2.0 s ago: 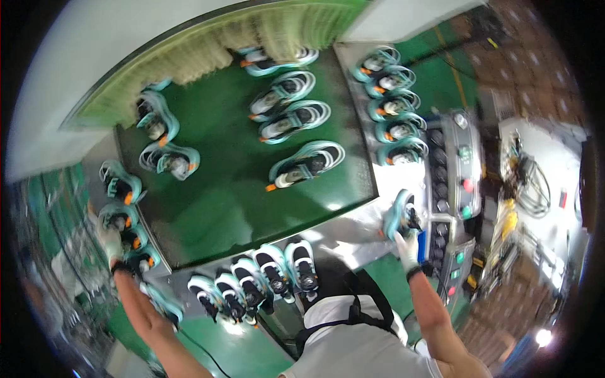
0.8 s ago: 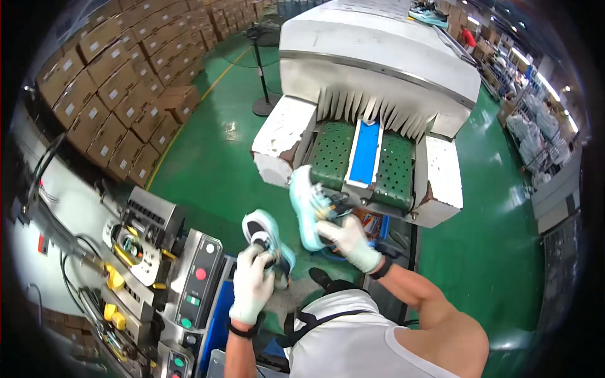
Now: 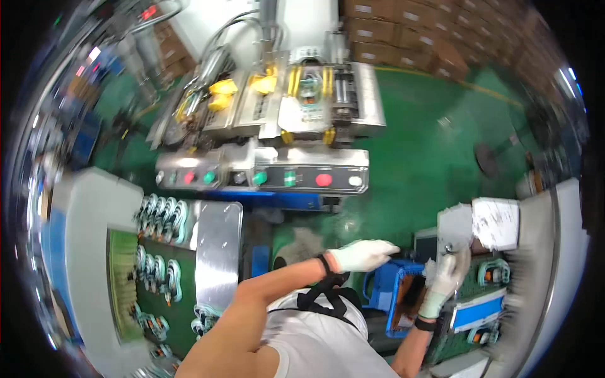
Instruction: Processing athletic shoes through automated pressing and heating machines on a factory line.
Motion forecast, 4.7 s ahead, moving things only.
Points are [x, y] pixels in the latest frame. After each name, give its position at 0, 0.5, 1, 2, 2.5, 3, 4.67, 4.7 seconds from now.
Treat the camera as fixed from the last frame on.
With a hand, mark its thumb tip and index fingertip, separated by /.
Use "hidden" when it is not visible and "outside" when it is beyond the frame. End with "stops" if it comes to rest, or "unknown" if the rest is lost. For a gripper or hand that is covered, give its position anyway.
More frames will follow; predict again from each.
black and mint sneaker: [159, 328] [159, 328] [165, 323] [331, 157] [353, 147] [331, 88] hidden hidden
black and mint sneaker: [309, 85] [309, 85] [309, 85] [309, 85] [315, 90] [228, 205] [216, 263] [218, 264]
left hand: [386, 258]/[396, 250] [183, 319]/[181, 320] [166, 327]/[164, 327] [308, 95]/[303, 82] [305, 82]/[308, 86] [210, 218]/[212, 215] [219, 269]/[214, 264] [224, 271]/[217, 265]
right hand: [452, 256]/[466, 249] [303, 230]/[307, 226] [287, 236]/[291, 232] [340, 179]/[339, 173] [359, 172]/[360, 166] [329, 89]/[338, 93] [240, 277]/[231, 255] [248, 276]/[239, 254]

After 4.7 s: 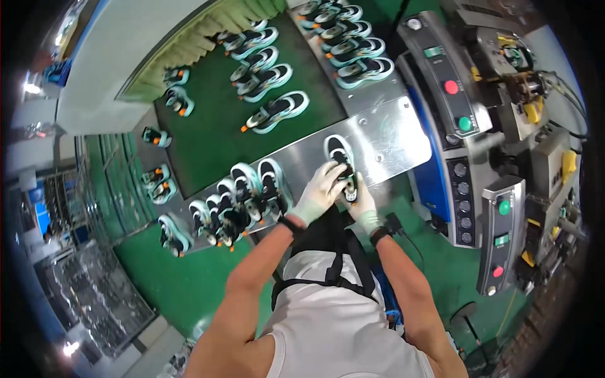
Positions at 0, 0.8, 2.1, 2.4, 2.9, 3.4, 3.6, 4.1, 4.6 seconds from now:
black and mint sneaker: [341, 165] [405, 199] outside stops
black and mint sneaker: [274, 187] [387, 172] outside stops
black and mint sneaker: [277, 112] [277, 112] [277, 112] [277, 112] [284, 122] [330, 112] [404, 106] [524, 183] [531, 141]
black and mint sneaker: [511, 49] [511, 49] [511, 49] [511, 49] [511, 49] [511, 49] [511, 49] [499, 50] [515, 30]
left hand: [343, 184]/[343, 168] [372, 198]/[365, 176] [405, 306]/[411, 301] [343, 158]/[337, 155] [286, 135]/[283, 117] [327, 109]/[316, 89] [398, 91]/[399, 73] [498, 55]/[500, 38] [508, 25]/[510, 10]
right hand: [341, 198]/[358, 171] [390, 208]/[394, 204] [425, 341]/[430, 341] [414, 261]/[417, 256] [405, 231]/[408, 229] [407, 143]/[399, 139] [404, 119]/[373, 117] [529, 214]/[515, 179] [535, 164]/[526, 150]

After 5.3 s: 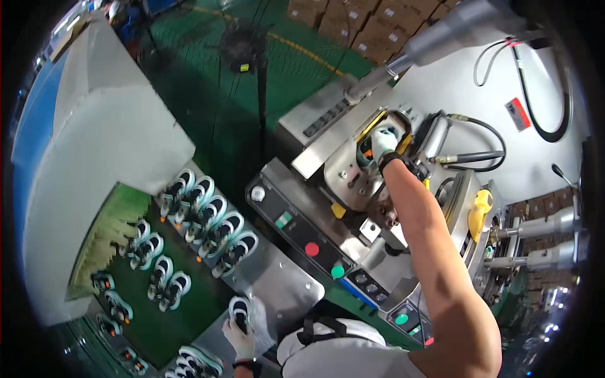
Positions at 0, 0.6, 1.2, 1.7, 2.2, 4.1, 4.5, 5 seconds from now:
black and mint sneaker: [486, 250] [486, 250] [486, 250] [486, 250] [486, 250] [297, 324] [264, 309] [273, 313]
black and mint sneaker: [380, 142] [360, 166] hidden hidden hidden hidden hidden hidden
black and mint sneaker: [240, 315] [223, 334] [219, 341] stops
black and mint sneaker: [118, 307] [118, 307] [118, 307] [151, 329] [319, 342] [448, 233] [462, 260] hidden
left hand: [247, 328]/[234, 317] [237, 335]/[221, 332] [122, 313]/[107, 309] [148, 324]/[148, 322] [331, 346]/[335, 340] [284, 336]/[267, 313] [274, 322]/[258, 310] [237, 353]/[214, 347]
right hand: [373, 131]/[373, 133] [342, 186]/[357, 159] [351, 285]/[359, 263] [261, 342]/[272, 323] [307, 355]/[321, 339] [440, 229]/[445, 233] [449, 266]/[463, 255] [302, 327]/[316, 303]

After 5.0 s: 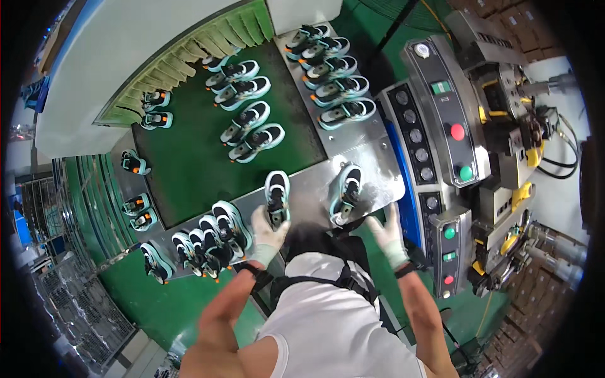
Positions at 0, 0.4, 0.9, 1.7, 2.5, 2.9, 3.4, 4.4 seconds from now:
black and mint sneaker: [346, 194] [349, 190] [404, 331] outside hidden hidden hidden hidden
black and mint sneaker: [277, 198] [325, 175] [420, 316] outside stops
black and mint sneaker: [256, 143] [256, 143] hidden hidden [265, 144] [344, 165] [483, 233] [509, 242]
left hand: [285, 223]/[263, 207] [323, 193]/[311, 172] [399, 306]/[418, 296] [379, 377]/outside [264, 158]/[260, 142] [333, 183]/[330, 153] [434, 189]/[441, 165] [489, 119]/[493, 94]
right hand: [369, 221]/[392, 203] [345, 196]/[355, 196] [396, 336]/[396, 331] outside [385, 271]/[390, 269] [394, 219]/[383, 215] [473, 244]/[465, 215] [488, 258]/[483, 228]

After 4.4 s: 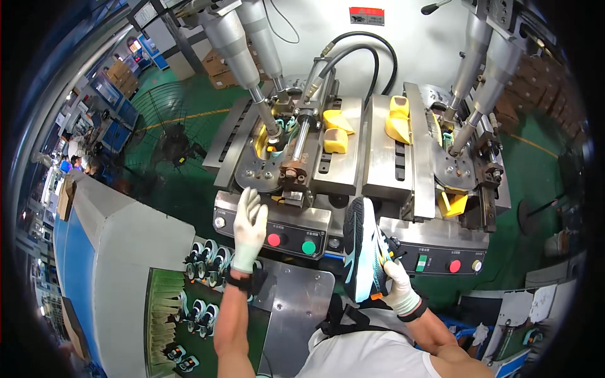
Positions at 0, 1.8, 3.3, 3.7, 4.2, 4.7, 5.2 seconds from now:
black and mint sneaker: [282, 132] [261, 326] outside stops
black and mint sneaker: [365, 250] [308, 132] hidden hidden hidden hidden hidden
black and mint sneaker: [188, 364] [188, 364] [188, 364] [188, 364] [204, 367] [309, 309] [464, 281]
left hand: [264, 208]/[249, 189] [264, 353]/[249, 352] outside outside [199, 368]/[197, 366] [332, 321]/[334, 315] [427, 172]/[413, 156]
right hand: [385, 266]/[366, 248] [291, 154]/[291, 148] [369, 279]/[372, 258] [348, 297]/[348, 279] [302, 342]/[308, 323] [322, 330]/[330, 310] [466, 295]/[460, 284]

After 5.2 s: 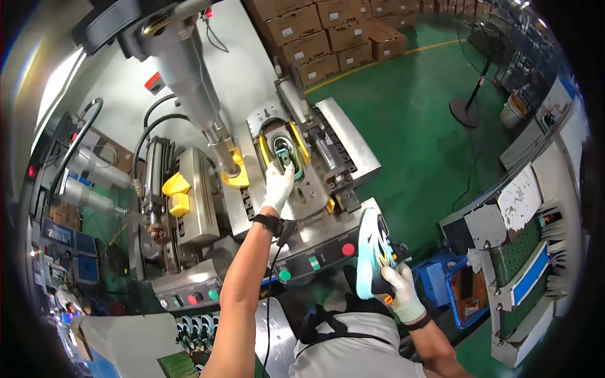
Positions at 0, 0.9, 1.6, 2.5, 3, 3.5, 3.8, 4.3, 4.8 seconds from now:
black and mint sneaker: outside outside outside outside [316, 362] [315, 352] [317, 353] [306, 367] [369, 320]
black and mint sneaker: [286, 156] [270, 318] [269, 346] stops
black and mint sneaker: [375, 255] [306, 145] hidden hidden hidden hidden hidden hidden hidden
black and mint sneaker: outside outside outside outside outside outside outside outside [289, 349]
left hand: [290, 167]/[272, 160] [263, 336]/[260, 325] [290, 344]/[278, 345] outside outside outside outside outside [303, 372]/[304, 368]
right hand: [384, 270]/[375, 259] [292, 153]/[300, 150] [286, 258]/[274, 236] outside [306, 374]/[301, 363] [302, 364]/[300, 350] [303, 366]/[302, 350] [291, 376]/[290, 363] [385, 342]/[390, 318]

